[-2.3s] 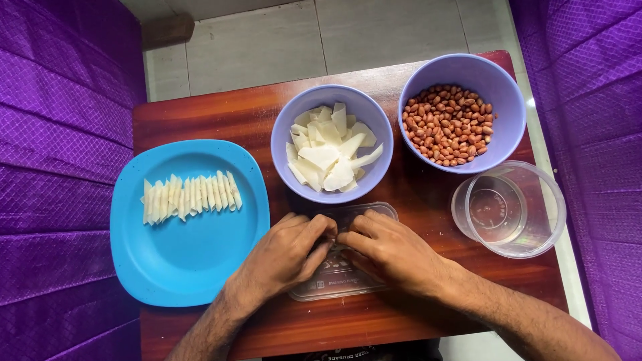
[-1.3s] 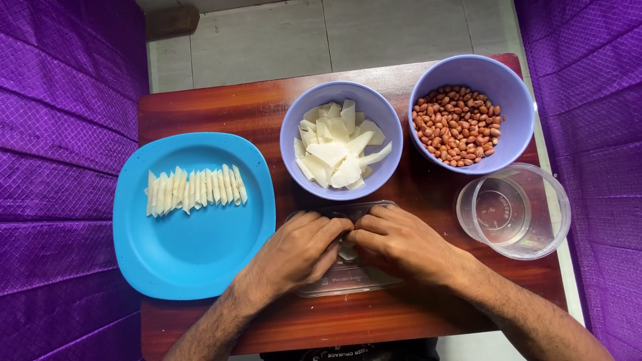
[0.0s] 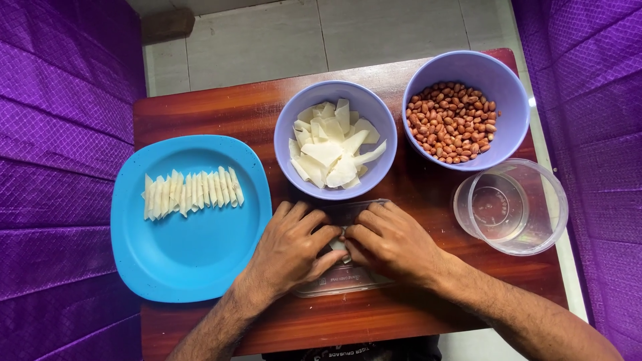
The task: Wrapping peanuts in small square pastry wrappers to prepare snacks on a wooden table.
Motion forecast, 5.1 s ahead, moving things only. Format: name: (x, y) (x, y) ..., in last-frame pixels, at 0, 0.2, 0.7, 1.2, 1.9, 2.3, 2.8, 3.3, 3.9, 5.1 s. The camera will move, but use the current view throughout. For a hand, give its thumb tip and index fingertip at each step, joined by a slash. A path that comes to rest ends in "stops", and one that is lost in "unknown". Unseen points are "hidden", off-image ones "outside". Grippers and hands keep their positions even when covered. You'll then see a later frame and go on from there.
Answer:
small white pastry wrapper: (339, 247) (338, 247) (346, 249) (343, 247) (343, 237) (343, 230) (342, 228) (345, 225) stops
left hand: (342, 250)/(337, 233) (344, 249)/(337, 232) (332, 251)/(351, 247) (333, 258)/(331, 260) (331, 233)/(329, 240) (337, 242)/(330, 242) (338, 246)/(335, 239) (340, 246)/(336, 239) (342, 243)/(335, 242) (342, 241)/(338, 240)
right hand: (347, 236)/(349, 234) (344, 237)/(348, 234) (357, 229)/(359, 221) (362, 236)/(346, 226) (357, 261)/(351, 264) (355, 237)/(351, 239) (355, 246)/(355, 247) (347, 244)/(353, 244) (347, 236)/(355, 242) (348, 240)/(353, 234)

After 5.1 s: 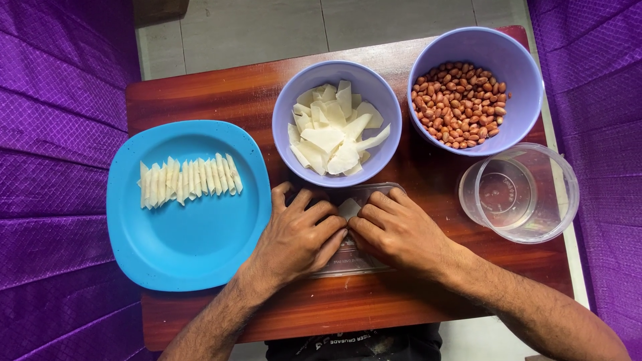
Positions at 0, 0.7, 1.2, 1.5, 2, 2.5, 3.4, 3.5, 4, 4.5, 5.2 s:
left hand: (343, 229)/(339, 227) (348, 227)/(343, 227) (347, 227)/(339, 225) (346, 227)/(341, 224) (346, 225)/(341, 224) (345, 222)/(341, 222) (347, 221)/(349, 214) (345, 219)/(346, 216) stops

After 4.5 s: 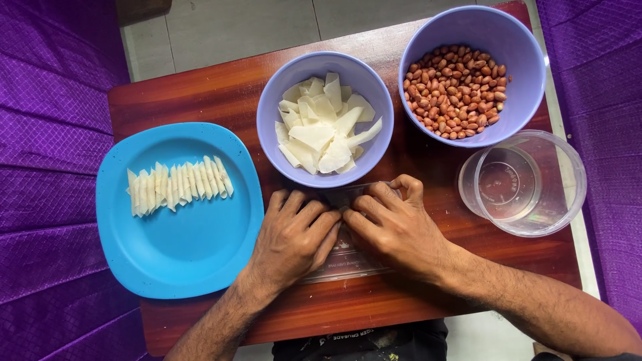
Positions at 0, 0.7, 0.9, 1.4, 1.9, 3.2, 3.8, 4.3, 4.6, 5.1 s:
small white pastry wrapper: hidden hidden hidden hidden hidden (357, 236) (358, 238) (355, 247) (356, 248) (346, 245)
left hand: (340, 220)/(337, 219) (343, 221)/(339, 220) (344, 221)/(339, 218) (342, 220)/(340, 215) (351, 232)/(352, 225) (347, 244)/(348, 234) (347, 248)/(348, 240) (346, 250)/(345, 251) stops
right hand: (348, 220)/(349, 218) (348, 219)/(349, 216) (346, 220)/(349, 216) (348, 218)/(352, 217) (351, 234)/(353, 236) (349, 245)/(347, 233) (348, 248)/(351, 236) (345, 252)/(346, 246) (344, 254)/(345, 246) (346, 249)/(347, 240)

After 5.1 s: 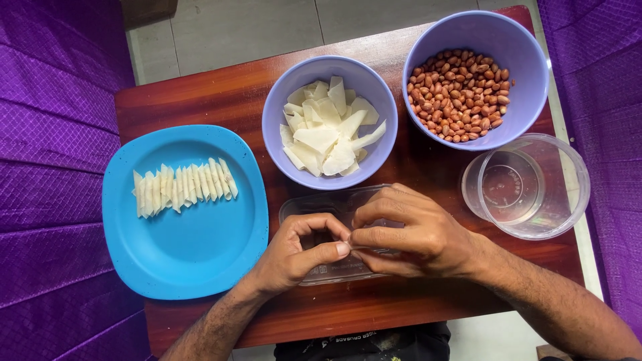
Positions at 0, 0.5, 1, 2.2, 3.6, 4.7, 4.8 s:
small white pastry wrapper: (351, 246) (341, 243) (323, 265) (138, 198) (124, 194) hidden hidden
small white pastry wrapper: hidden hidden hidden hidden hidden (315, 132) (319, 114)
left hand: (348, 246)/(352, 248) (354, 243)/(353, 237) (322, 285)/(308, 270) (143, 210)/(142, 209) (152, 210)/(138, 202) (207, 213)/(202, 198) (229, 202)/(225, 187)
right hand: (352, 249)/(352, 240) (355, 237)/(349, 235) (344, 265)/(337, 253) (164, 196)/(171, 189) (140, 176)/(149, 173) (332, 139)/(320, 126) (331, 128)/(316, 111)

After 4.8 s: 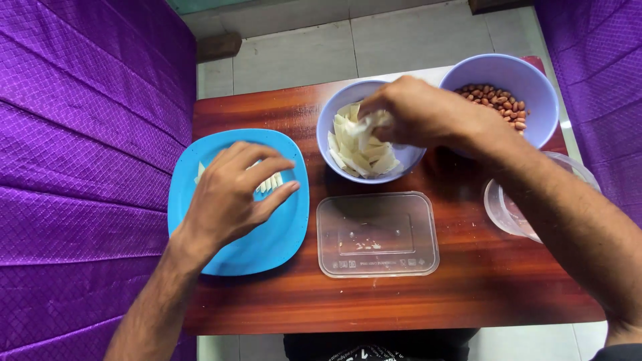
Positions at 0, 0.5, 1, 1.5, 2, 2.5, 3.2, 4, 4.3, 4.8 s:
small white pastry wrapper: (369, 124) (362, 109) (366, 120) (372, 114) (373, 112) (373, 126) (365, 144) (378, 181) (382, 203) (377, 213)
left hand: (294, 181)/(294, 167) (362, 127)/(361, 86) (350, 121)/(346, 121) (372, 141)/(367, 103) (362, 113)/(356, 119) (367, 124)/(356, 109) (364, 140)/(364, 125) (378, 189)/(379, 163) (381, 217)/(380, 206) (369, 210)/(365, 196)
right hand: (378, 135)/(366, 122) (360, 122)/(356, 102) (386, 106)/(379, 112) (375, 115)/(383, 118) (387, 134)/(377, 122) (377, 143)/(366, 117) (379, 159)/(363, 149) (389, 187)/(381, 176) (390, 196)/(388, 198) (376, 218)/(369, 196)

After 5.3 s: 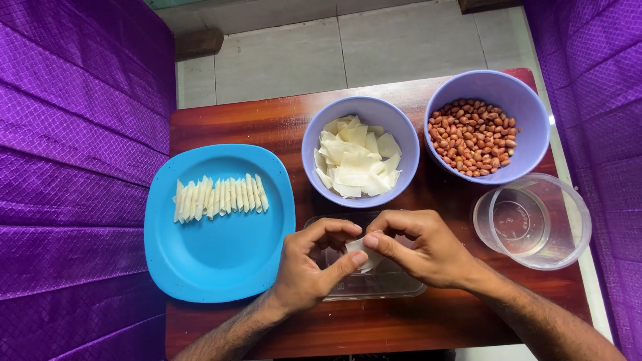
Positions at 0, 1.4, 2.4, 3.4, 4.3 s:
left hand: (364, 256)/(358, 232) (357, 239)/(355, 231) (352, 245)/(354, 237) (362, 267)/(362, 266) (354, 254)/(355, 250)
right hand: (367, 240)/(370, 250) (369, 248)/(359, 225) (378, 241)/(366, 237) (374, 257)/(366, 255) (367, 247)/(361, 243)

